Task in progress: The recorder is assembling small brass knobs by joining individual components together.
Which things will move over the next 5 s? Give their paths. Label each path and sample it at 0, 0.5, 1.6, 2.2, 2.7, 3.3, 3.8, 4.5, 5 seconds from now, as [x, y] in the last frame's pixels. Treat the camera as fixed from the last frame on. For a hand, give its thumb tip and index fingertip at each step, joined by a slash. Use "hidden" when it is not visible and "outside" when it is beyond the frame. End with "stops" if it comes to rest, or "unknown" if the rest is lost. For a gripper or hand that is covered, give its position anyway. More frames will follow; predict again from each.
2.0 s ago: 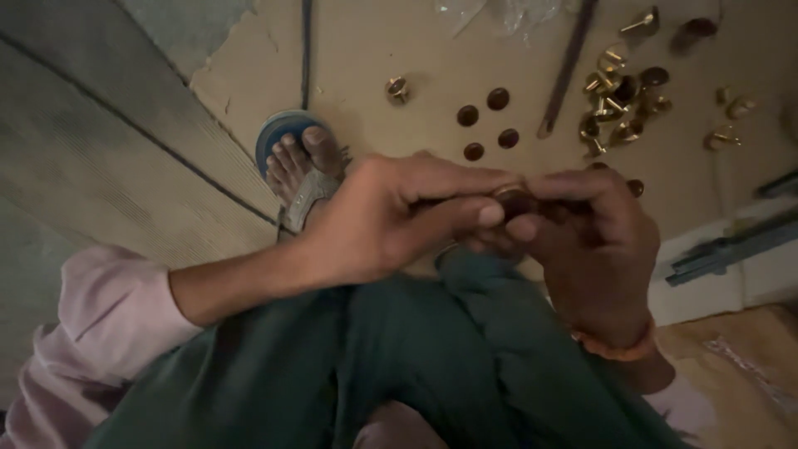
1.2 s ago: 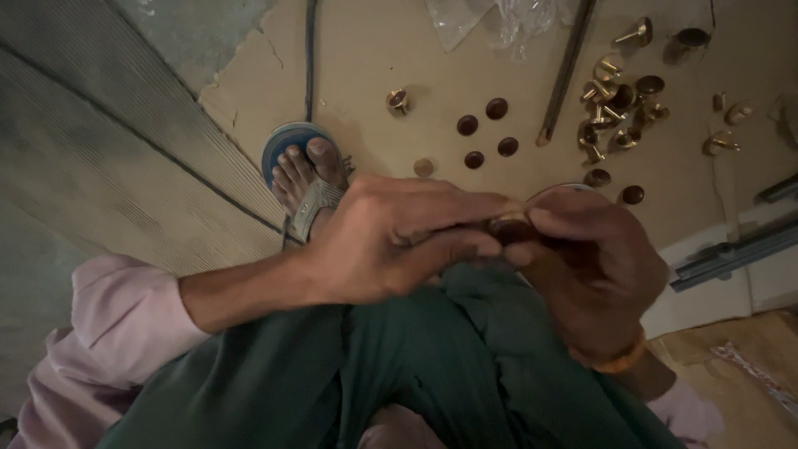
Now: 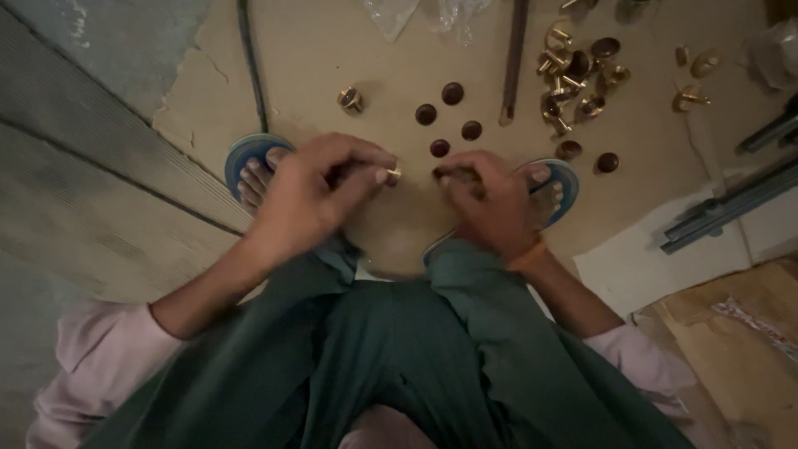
brass knob with stem: [391, 173] [393, 167] [412, 173] [419, 178] [414, 186] [413, 184] [370, 161] hidden hidden
brass knob with stem: [550, 107] [550, 107] [550, 107] [550, 107] [550, 107] [550, 107] [550, 107] [556, 114] [506, 157]
dark brown round cap: [471, 130] [467, 132] [411, 175] [420, 182] [419, 188] [421, 186] hidden hidden hidden
left hand: [378, 177]/[387, 160] [372, 178]/[396, 148] [398, 180]/[425, 150] [404, 196]/[427, 156] [398, 201]/[412, 166] [400, 199]/[414, 167] [358, 164]/[369, 144] [353, 192]/[362, 170] [351, 157]/[364, 118]
right hand: [440, 185]/[443, 165] [466, 144]/[465, 124] [427, 190]/[442, 157] [437, 200]/[447, 167] [428, 200]/[441, 169] [418, 206]/[432, 171] [472, 188]/[477, 162] [563, 125]/[573, 117] [521, 157]/[533, 141]

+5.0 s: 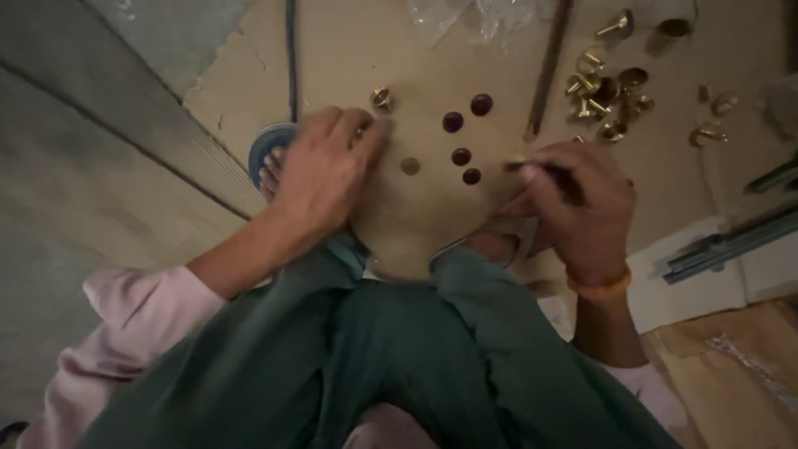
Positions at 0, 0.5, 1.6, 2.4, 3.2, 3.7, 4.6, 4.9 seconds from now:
brass knob with stem: [520, 163] [457, 197] [452, 189] [466, 209] [459, 207] [450, 215] [445, 218] [456, 197]
dark brown round cap: hidden [455, 201] [448, 191] [463, 211] [454, 209] [450, 217] [445, 227] [458, 203]
left hand: [367, 154]/[384, 118] [443, 185]/[467, 172] [438, 187]/[471, 176] [442, 209]/[468, 202] [443, 198]/[486, 193] [441, 200]/[483, 199] [446, 224]/[478, 208] [456, 202]/[484, 183]
right hand: [531, 168]/[543, 154] [479, 202]/[486, 176] [477, 219]/[497, 179] [481, 240]/[520, 200] [479, 235]/[503, 193] [486, 233]/[504, 195] [468, 244]/[498, 207] [487, 211]/[503, 179]

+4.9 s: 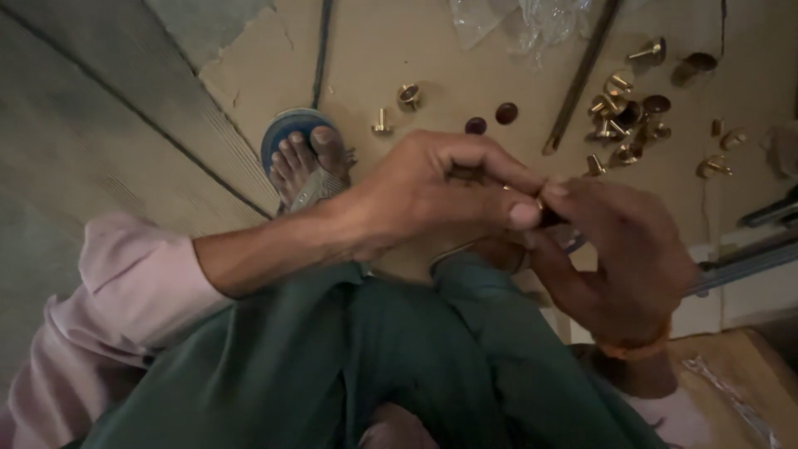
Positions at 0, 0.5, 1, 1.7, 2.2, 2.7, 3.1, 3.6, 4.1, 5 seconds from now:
brass knob with stem: [540, 206] [484, 158] [438, 119] [482, 155] [499, 178] [509, 186] [511, 194] [518, 196] [518, 203] [515, 209]
dark brown round cap: [547, 212] [553, 185] [519, 150] stops
brown round cap with tan underside: hidden hidden [432, 170] [484, 177] [539, 185] [515, 193] [518, 198] [521, 202] [523, 208] [518, 208]
left hand: [517, 208]/[541, 193] [507, 184]/[519, 163] [424, 117]/[431, 117] [446, 150]/[487, 128] [462, 170]/[505, 151] [480, 186]/[517, 168] [481, 200]/[523, 172] [485, 209]/[529, 176] [486, 214]/[528, 179] [490, 192]/[526, 196]
right hand: [531, 220]/[562, 191] [571, 176]/[578, 155] [521, 154]/[527, 144] [442, 187]/[433, 161] [558, 195]/[582, 178] [513, 213]/[540, 199] [512, 215]/[550, 186] [511, 218]/[552, 191] [522, 227]/[571, 190] [552, 226]/[558, 210]

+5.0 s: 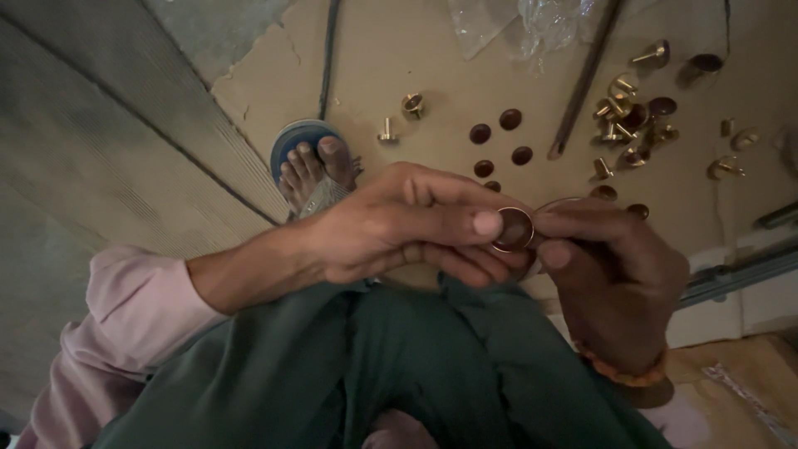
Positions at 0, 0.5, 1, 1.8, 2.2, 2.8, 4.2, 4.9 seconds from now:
brass knob with stem: [510, 229] [512, 222] [513, 231] [512, 235] [512, 235] [536, 238] hidden [459, 200]
brown round cap with tan underside: [511, 229] [514, 227] [514, 237] [512, 241] [512, 240] [536, 244] hidden hidden
left hand: [480, 216]/[522, 215] [482, 225]/[524, 204] [485, 240]/[524, 210] [488, 252]/[525, 218] [491, 253]/[523, 213] [492, 264]/[541, 213] [479, 239]/[503, 212] [429, 220]/[458, 186]
right hand: [550, 245]/[555, 229] [530, 243]/[553, 231] [527, 258]/[571, 239] [524, 253]/[592, 259] [525, 256]/[589, 259] [553, 243]/[609, 252] [515, 259]/[505, 222] [463, 208]/[466, 192]

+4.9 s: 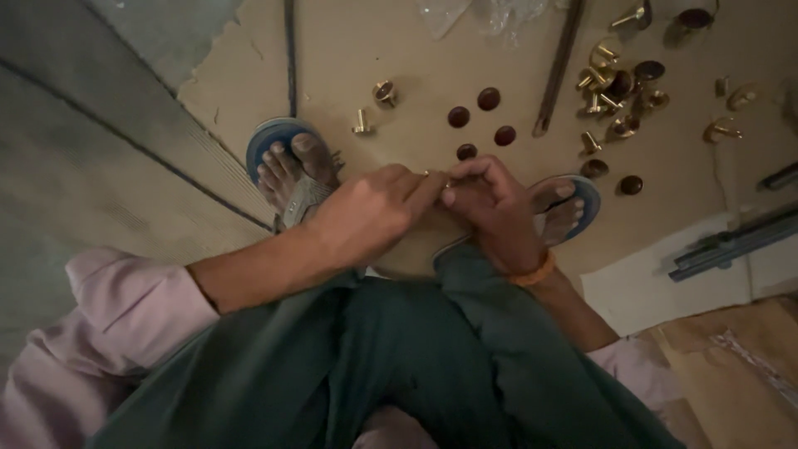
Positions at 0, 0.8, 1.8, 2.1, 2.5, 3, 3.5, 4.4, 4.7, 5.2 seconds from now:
brass knob with stem: [445, 186] [460, 177] [435, 179] [404, 176] [407, 181] [420, 189] [442, 184] [468, 187] [474, 195] [473, 197]
dark brown round cap: [480, 174] [480, 174] [480, 174] [480, 174] [480, 174] [480, 174] [476, 182] [473, 195] [477, 200] [473, 203]
brown round cap with tan underside: hidden [468, 185] [457, 200] [472, 191] [484, 184] [500, 175] stops
left hand: [414, 209]/[440, 172] [442, 193]/[458, 140] [428, 186]/[435, 174] [404, 182]/[402, 169] [406, 184]/[407, 176] [412, 184]/[428, 174] [425, 180]/[447, 168] [447, 199]/[473, 168] [450, 204]/[479, 178] [450, 194]/[484, 191]
right hand: [450, 194]/[453, 177] [463, 198]/[484, 168] [457, 215]/[475, 199] [499, 207]/[507, 191] [532, 187]/[535, 173] [494, 180]/[499, 166] [472, 193]/[477, 181] [473, 210]/[491, 180] [475, 218]/[499, 185] [471, 226]/[500, 188]

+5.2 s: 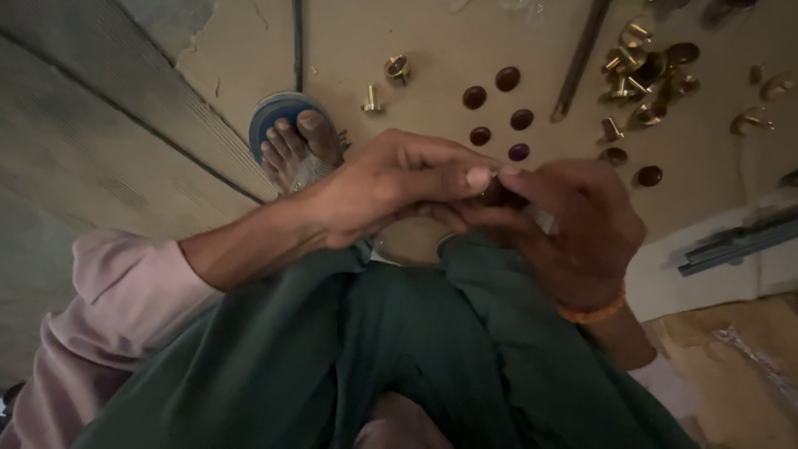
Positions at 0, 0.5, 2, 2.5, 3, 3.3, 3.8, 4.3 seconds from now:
brass knob with stem: [491, 183] [495, 190] [501, 198] [508, 210] [513, 223] stops
dark brown round cap: [496, 191] [497, 196] [506, 196] [507, 208] [507, 219] [509, 224] [510, 232] [513, 235]
left hand: [468, 180]/[503, 177] [471, 184]/[498, 179] [476, 177]/[512, 195] [477, 183]/[516, 214] [478, 195]/[522, 222] [475, 206]/[533, 210] [479, 265]/[534, 203] [484, 265]/[530, 204]
right hand: [486, 214]/[521, 175] [507, 216]/[523, 181] [537, 213]/[547, 184] [540, 230]/[558, 201] [543, 240]/[565, 215] [547, 247]/[570, 214] [527, 243]/[553, 208] [536, 247]/[560, 222]

